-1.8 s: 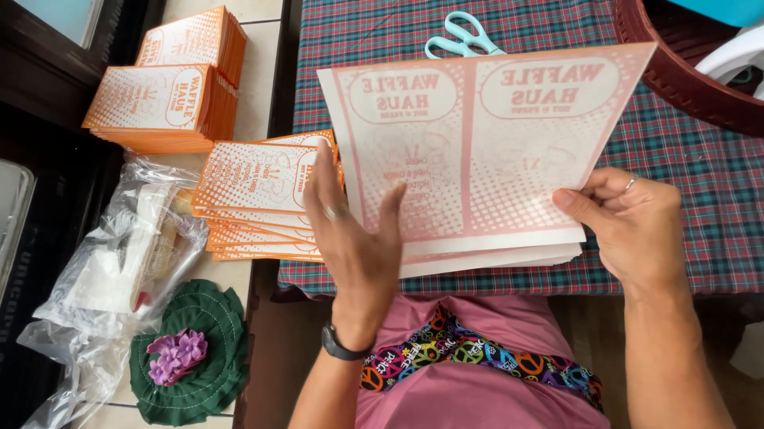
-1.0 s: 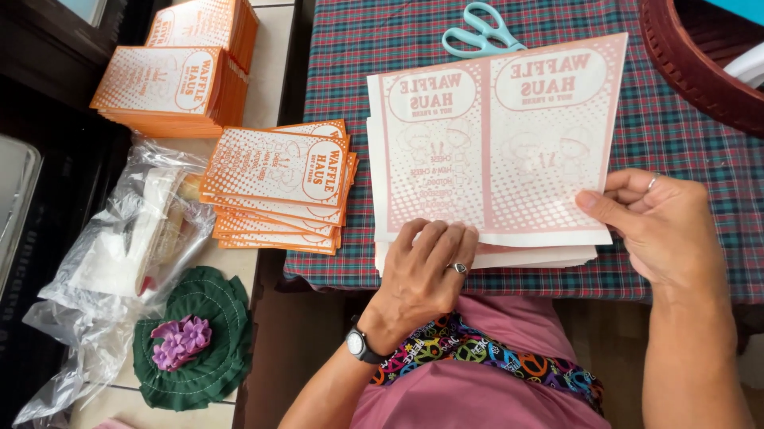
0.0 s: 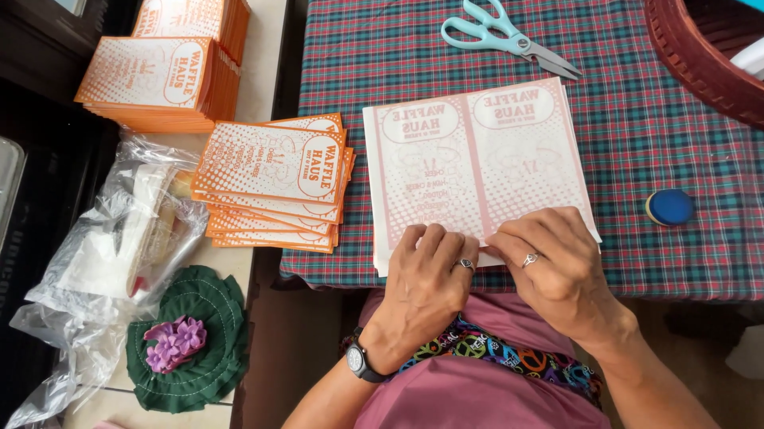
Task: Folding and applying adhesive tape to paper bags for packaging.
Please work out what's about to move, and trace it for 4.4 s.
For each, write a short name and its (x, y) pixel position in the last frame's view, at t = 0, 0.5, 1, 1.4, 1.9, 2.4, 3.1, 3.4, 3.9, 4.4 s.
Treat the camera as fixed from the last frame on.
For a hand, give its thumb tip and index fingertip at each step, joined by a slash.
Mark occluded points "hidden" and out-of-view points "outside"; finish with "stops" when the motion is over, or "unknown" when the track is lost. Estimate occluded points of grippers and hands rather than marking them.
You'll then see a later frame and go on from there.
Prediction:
left hand: (453, 244)/(462, 259) (396, 253)/(390, 248) (390, 249)/(387, 239) (388, 246)/(385, 243) (391, 239)/(384, 241) (390, 238)/(375, 251) (389, 239)/(381, 252) (390, 239)/(380, 252) (379, 238)/(391, 247) (416, 286)/(420, 240)

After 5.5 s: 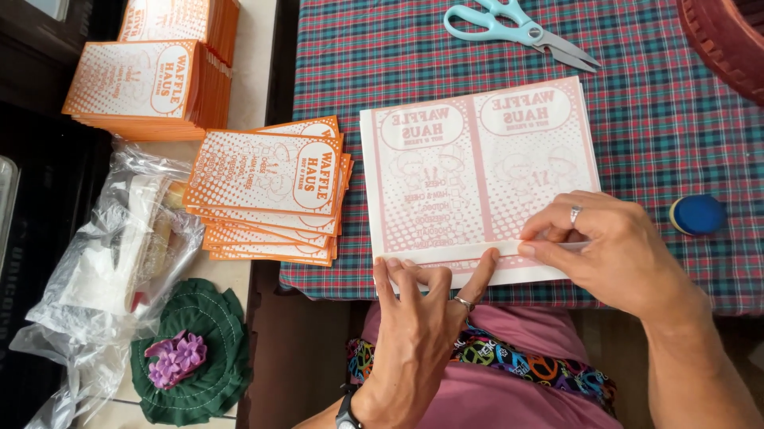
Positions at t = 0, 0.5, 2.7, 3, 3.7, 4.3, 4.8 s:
small round blue-lidded jar: (697, 214) (697, 214) (697, 214) (697, 214) (697, 214) (702, 212) (512, 258)
right hand: (521, 248)/(527, 239) (541, 247)/(552, 241) (502, 284)/(537, 262) (524, 264)/(536, 267) (519, 294)/(519, 256) (681, 227)/(706, 210) (510, 278)/(507, 253)

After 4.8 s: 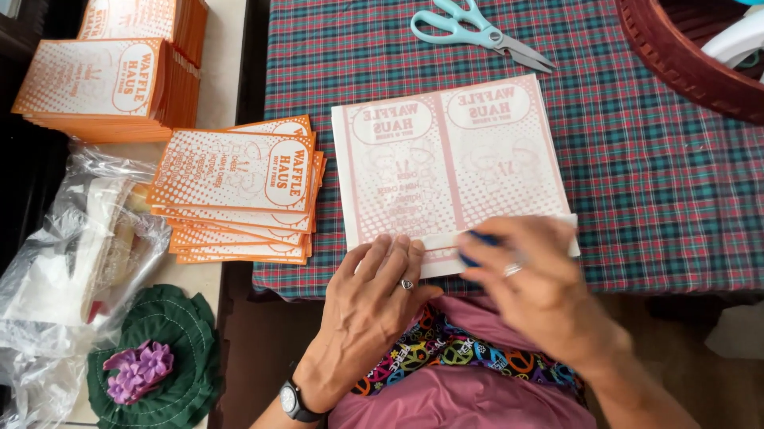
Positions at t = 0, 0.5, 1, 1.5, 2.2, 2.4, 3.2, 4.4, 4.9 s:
Waffle Haus printed paper sheet: (450, 163) (450, 163) (450, 163) (450, 163) (450, 163) (450, 163) (450, 163) (444, 180) (432, 155)
small round blue-lidded jar: (476, 248) (523, 244) (481, 250) (433, 254) (350, 246) (358, 250) hidden hidden (327, 249)
left hand: (444, 286)/(419, 244) (447, 289)/(417, 246) (450, 296)/(418, 247) (455, 289)/(443, 244) (361, 260)/(345, 241) (371, 267)/(367, 252) (351, 262)/(357, 251) (391, 268)/(396, 252) (445, 256)/(437, 286)
right hand: (475, 268)/(471, 241) (508, 260)/(512, 235) (466, 270)/(480, 233) (454, 275)/(463, 247) (469, 265)/(461, 248) (472, 266)/(461, 249) (458, 264)/(454, 244) (496, 237)/(490, 237) (527, 242)/(528, 235)

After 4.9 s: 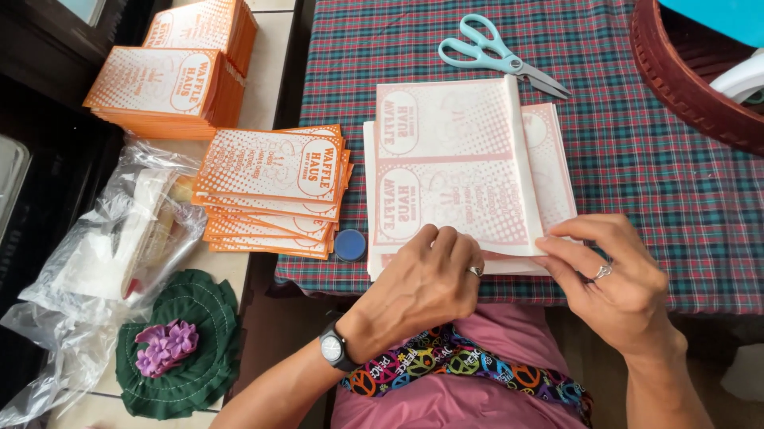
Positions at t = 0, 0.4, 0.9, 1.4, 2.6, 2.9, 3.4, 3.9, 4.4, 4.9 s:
left hand: (463, 253)/(454, 282) (475, 262)/(467, 286) (518, 254)/(507, 247) (524, 238)/(505, 237) (525, 237)/(504, 238) (524, 237)/(502, 239) (523, 236)/(500, 239) (521, 236)/(505, 229) (520, 249)/(497, 234) (416, 249)/(397, 249)
right hand: (540, 246)/(541, 239) (541, 251)/(543, 241) (537, 249)/(543, 249) (553, 241)/(555, 237) (544, 241)/(547, 241) (543, 240)/(550, 239) (543, 239)/(551, 241) (558, 237)/(578, 222) (542, 272)/(532, 254) (491, 285)/(493, 251)

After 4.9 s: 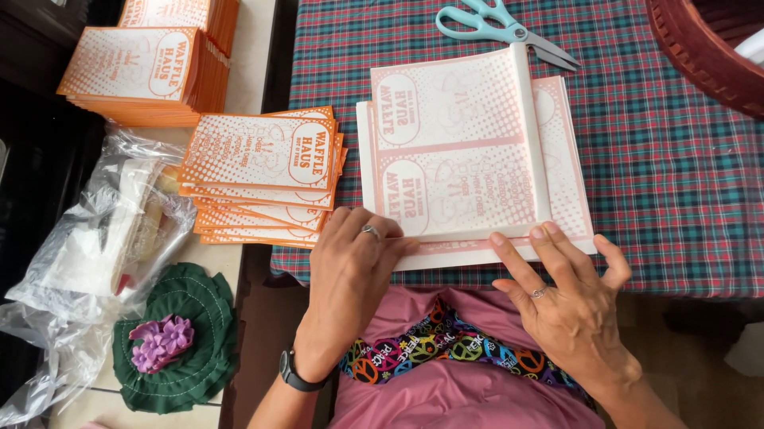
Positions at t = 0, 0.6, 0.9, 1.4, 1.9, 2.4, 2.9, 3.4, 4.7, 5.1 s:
left hand: (414, 238)/(394, 240) (398, 233)/(386, 246) (397, 231)/(381, 246) (395, 232)/(379, 250) (381, 240)/(403, 245) (414, 275)/(435, 245) (443, 253)/(421, 230) (322, 244)/(339, 209) (468, 257)/(467, 227) (443, 264)/(449, 234)
right hand: (495, 274)/(496, 239) (496, 265)/(491, 239) (506, 258)/(492, 239) (520, 254)/(491, 238) (515, 259)/(497, 239) (522, 258)/(493, 241) (519, 258)/(485, 243) (511, 254)/(487, 243) (556, 261)/(524, 237) (563, 263)/(535, 229)

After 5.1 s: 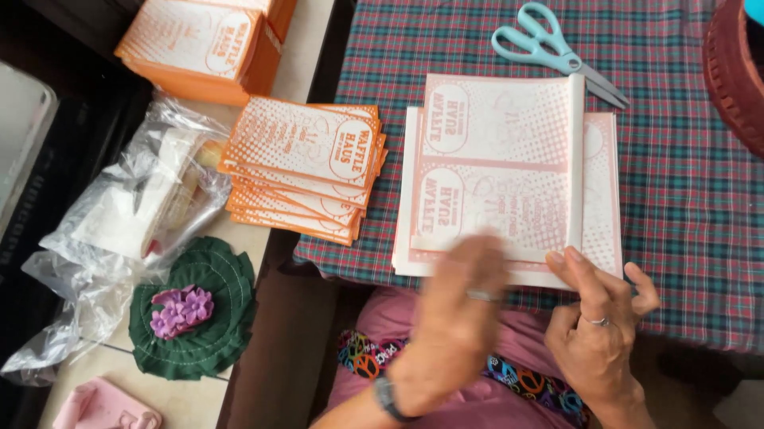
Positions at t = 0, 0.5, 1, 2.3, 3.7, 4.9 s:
Waffle Haus printed paper sheet: (500, 164) (500, 164) (500, 164) (500, 164) (503, 333) (506, 360)
small round blue-lidded jar: hidden hidden (375, 232) (600, 271) (730, 295) (730, 295)
left hand: (479, 278)/(489, 249) (426, 252)/(423, 225) (402, 237)/(392, 215) (518, 289)/(493, 250) (563, 360)/(584, 356) (518, 318)/(510, 315)
right hand: (590, 294)/(571, 257) (596, 299)/(571, 257) (585, 287)/(570, 250) (573, 273)/(587, 260) (580, 350)/(589, 332) (581, 383)/(582, 374)

